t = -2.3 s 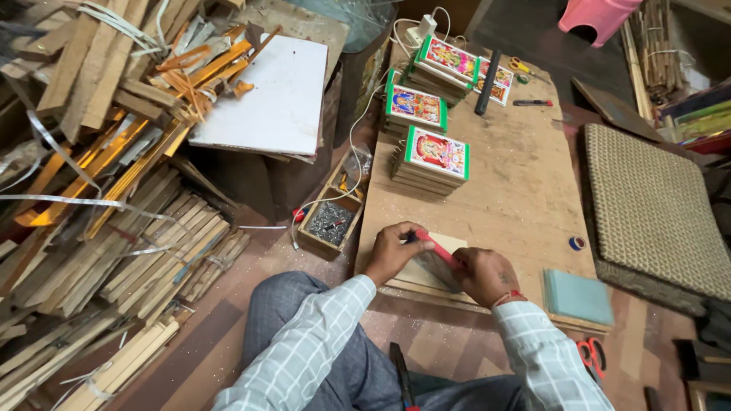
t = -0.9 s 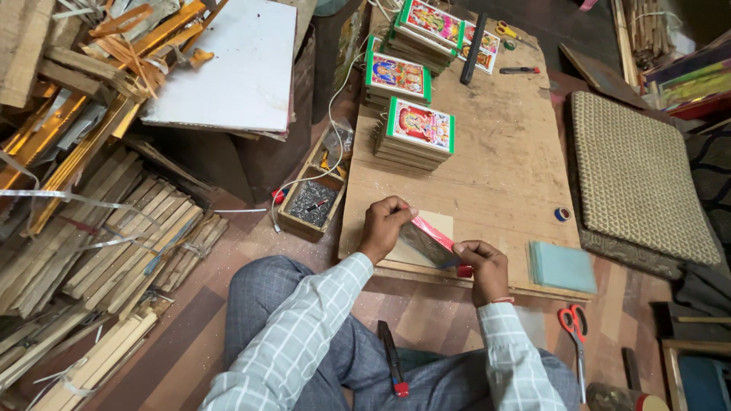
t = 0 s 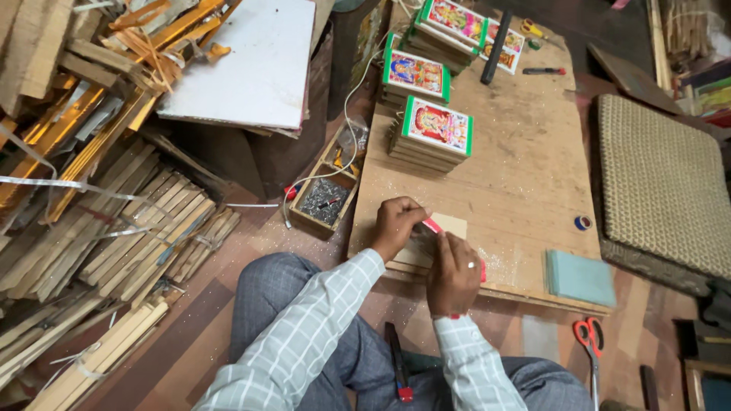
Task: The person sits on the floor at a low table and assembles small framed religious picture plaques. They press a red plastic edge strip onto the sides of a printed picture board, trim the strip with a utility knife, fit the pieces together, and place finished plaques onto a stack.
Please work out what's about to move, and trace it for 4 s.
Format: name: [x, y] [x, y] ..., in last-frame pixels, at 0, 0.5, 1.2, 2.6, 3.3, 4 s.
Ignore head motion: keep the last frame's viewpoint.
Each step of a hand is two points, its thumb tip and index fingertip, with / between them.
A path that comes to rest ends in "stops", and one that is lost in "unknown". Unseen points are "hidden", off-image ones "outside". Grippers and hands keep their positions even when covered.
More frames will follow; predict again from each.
left hand: [426, 211]/[423, 216] [422, 227]/[432, 217] [418, 226]/[410, 203] [450, 259]/[454, 254] [453, 249]/[452, 245] [412, 208]/[413, 204]
right hand: [441, 250]/[441, 232] [440, 240]/[438, 229] [436, 239]/[433, 229] [454, 280]/[464, 275] [459, 240]/[469, 227] [455, 242]/[455, 245]

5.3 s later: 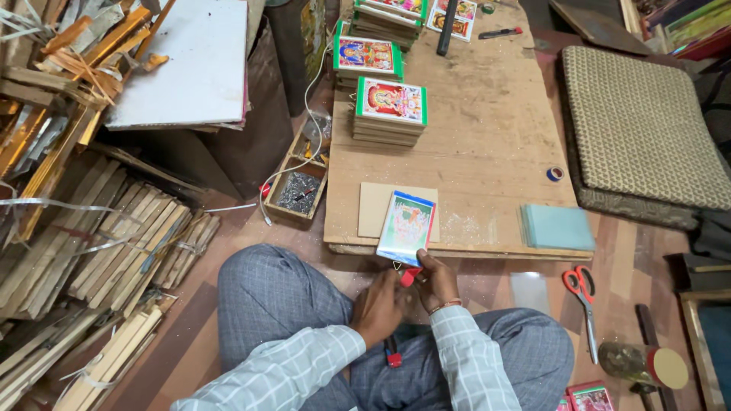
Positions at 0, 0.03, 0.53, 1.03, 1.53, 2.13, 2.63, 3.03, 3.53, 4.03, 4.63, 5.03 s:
left hand: [406, 296]/[399, 278] [407, 294]/[397, 278] [400, 283]/[391, 269] [402, 282]/[391, 267] [411, 293]/[400, 271] [406, 290]/[406, 272] [375, 267]/[361, 267] [381, 266]/[366, 256] [379, 262]/[376, 260] [380, 260]/[375, 261] [384, 263]/[383, 267] [384, 264]/[383, 266]
right hand: [423, 251]/[413, 251] [423, 251]/[413, 251] [421, 251]/[410, 250] [418, 249]/[410, 249] [418, 250]/[411, 251] [418, 249]/[411, 250] [418, 251]/[412, 252] [431, 264]/[432, 256] [422, 274]/[426, 270] [423, 272]/[429, 266] [391, 263]/[431, 253] [428, 257]/[432, 252]

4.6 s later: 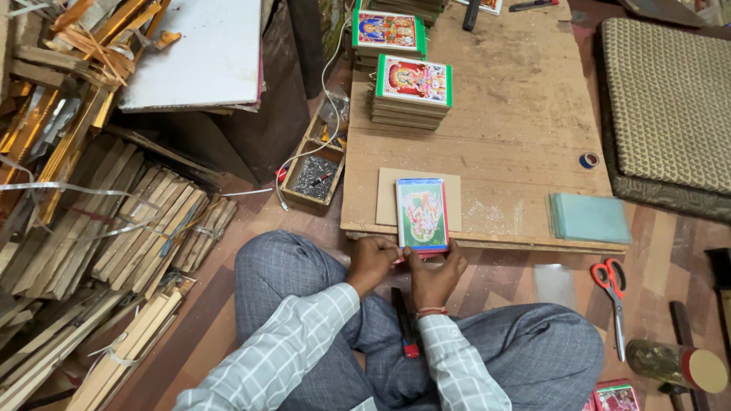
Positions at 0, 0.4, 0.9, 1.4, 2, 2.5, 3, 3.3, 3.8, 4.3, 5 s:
small religious picture plaque: [423, 215] [421, 216] [434, 213] [438, 207] [442, 211] [430, 208] [436, 207] stops
red tape roll: hidden hidden [412, 279] [431, 260] [469, 221] stops
black utility knife with red end: [404, 323] [404, 323] [404, 323] [404, 323] [404, 323] [404, 323] [404, 323] [404, 323] [404, 323] [426, 278] [464, 243]
left hand: [401, 249]/[400, 253] [401, 250]/[400, 252] [418, 253]/[418, 251] [442, 208]/[441, 189] [448, 200]/[441, 195] [423, 195]/[422, 196] [428, 185]/[427, 191] [431, 187]/[431, 193] [429, 180]/[430, 185] [428, 177]/[429, 183] [427, 184]/[427, 193]
right hand: [409, 249]/[451, 240] [448, 244]/[451, 239] [437, 245]/[439, 241] [455, 210]/[455, 206] [459, 199]/[460, 201] [456, 198]/[454, 202] [447, 194]/[452, 188] [450, 195]/[449, 184] [496, 213]/[509, 207] [441, 296]/[437, 276] [466, 263]/[475, 240]

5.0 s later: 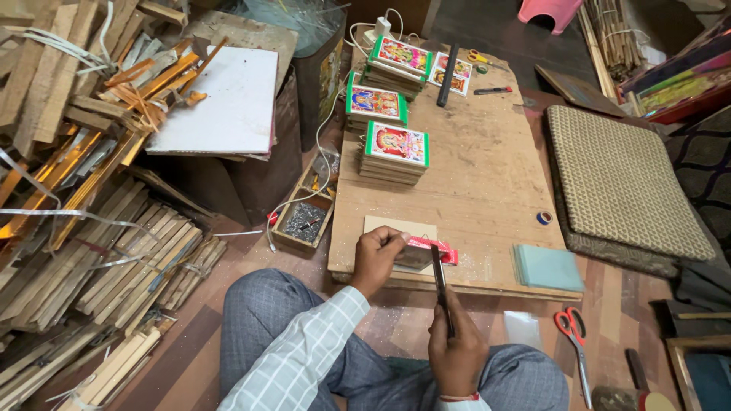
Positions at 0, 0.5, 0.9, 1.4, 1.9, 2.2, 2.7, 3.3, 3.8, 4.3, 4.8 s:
black utility knife with red end: [441, 285] [441, 283] [443, 275] [429, 287] [435, 288] [414, 312] [378, 352] stops
left hand: [406, 235]/[406, 242] [407, 236]/[407, 242] [408, 239]/[409, 247] [409, 240]/[410, 248] [408, 245]/[408, 253] [408, 233]/[409, 239] [410, 241]/[408, 241] [414, 239]/[411, 244] [406, 229]/[405, 227] [409, 247]/[410, 238] [414, 246]/[411, 237]
right hand: [442, 308]/[450, 286] [443, 307]/[449, 285] [440, 300]/[450, 278] [431, 310]/[436, 285] [427, 321]/[437, 308] [378, 375]/[387, 361] [438, 244]/[435, 245] [442, 249]/[447, 241] [431, 252]/[431, 246] [430, 252]/[430, 244] [433, 248]/[443, 230]

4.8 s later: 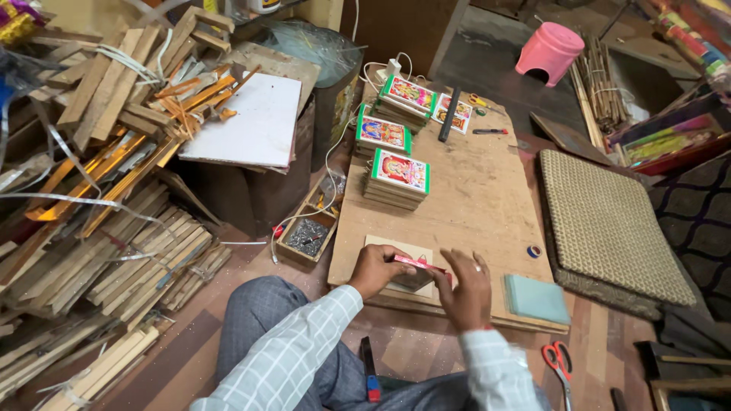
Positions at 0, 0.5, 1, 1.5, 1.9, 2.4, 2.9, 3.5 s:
left hand: [411, 271]/[408, 262] [411, 269]/[414, 257] [408, 270]/[421, 255] [410, 273]/[423, 262] [409, 272]/[424, 260] [410, 270]/[412, 247] [412, 272]/[408, 252] [408, 272]/[408, 252]
right hand: [430, 272]/[439, 256] [387, 301]/[395, 299] [383, 302]/[393, 299] [376, 326]/[387, 304] [377, 321]/[384, 303] [425, 269]/[428, 260] [427, 280]/[425, 272] [427, 276]/[425, 264]

